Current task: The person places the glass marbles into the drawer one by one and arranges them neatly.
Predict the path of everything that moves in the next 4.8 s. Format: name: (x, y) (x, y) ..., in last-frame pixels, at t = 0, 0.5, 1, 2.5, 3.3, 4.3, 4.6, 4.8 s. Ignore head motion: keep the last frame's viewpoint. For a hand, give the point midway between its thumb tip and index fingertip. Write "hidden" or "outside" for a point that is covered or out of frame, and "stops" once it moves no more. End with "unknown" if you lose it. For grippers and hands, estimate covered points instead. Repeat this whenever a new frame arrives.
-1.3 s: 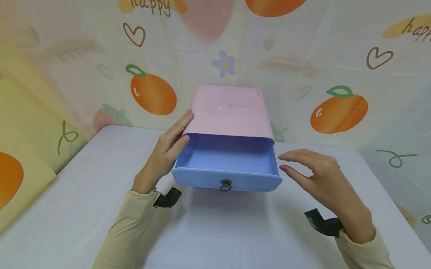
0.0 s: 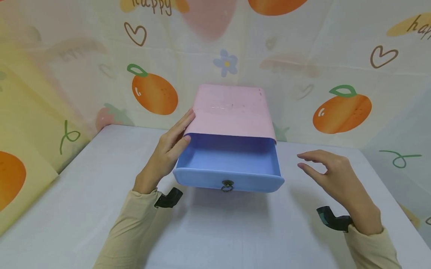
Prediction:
right hand: (296, 162) (299, 162) (304, 161) (320, 164) (327, 168) (331, 170) stops

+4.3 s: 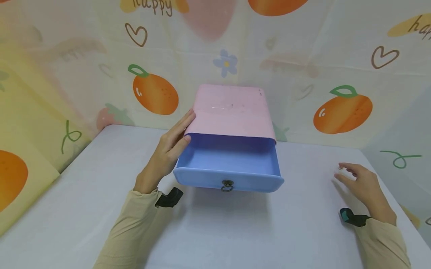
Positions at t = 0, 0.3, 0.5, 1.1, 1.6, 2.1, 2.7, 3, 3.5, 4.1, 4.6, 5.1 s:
small red glass marble: (341, 168) (341, 168) (341, 168) (341, 168) (341, 169) (335, 173) (334, 173) (333, 173) (333, 170) (326, 161) (321, 158) (314, 155)
right hand: (331, 170) (331, 170) (331, 169) (334, 170) (335, 172) (330, 175) (328, 175) (327, 174) (325, 171) (320, 162) (314, 159) (308, 157)

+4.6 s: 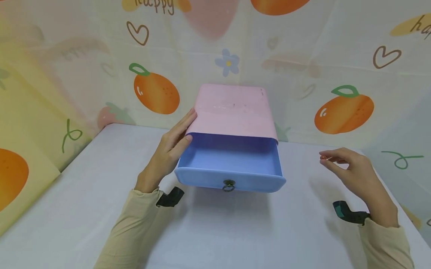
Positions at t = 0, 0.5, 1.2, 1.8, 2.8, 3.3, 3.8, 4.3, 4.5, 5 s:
small red glass marble: (323, 158) (316, 155) (301, 151) (284, 146) (256, 148) (249, 152) (243, 160) hidden hidden hidden
right hand: (316, 159) (309, 157) (294, 154) (277, 150) (251, 151) (244, 156) (242, 157) (249, 158) (253, 158) (260, 164)

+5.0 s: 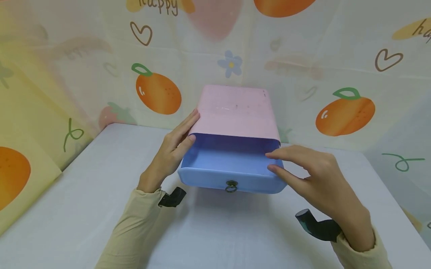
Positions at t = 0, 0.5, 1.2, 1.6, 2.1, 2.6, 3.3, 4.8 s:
blue drawer with ring pull: (232, 165) (232, 165) (232, 165) (232, 165) (233, 165) (232, 160) (234, 155) (234, 145)
right hand: (263, 165) (263, 182) (250, 198) (245, 197) (233, 197) (234, 188) (237, 179) (260, 160)

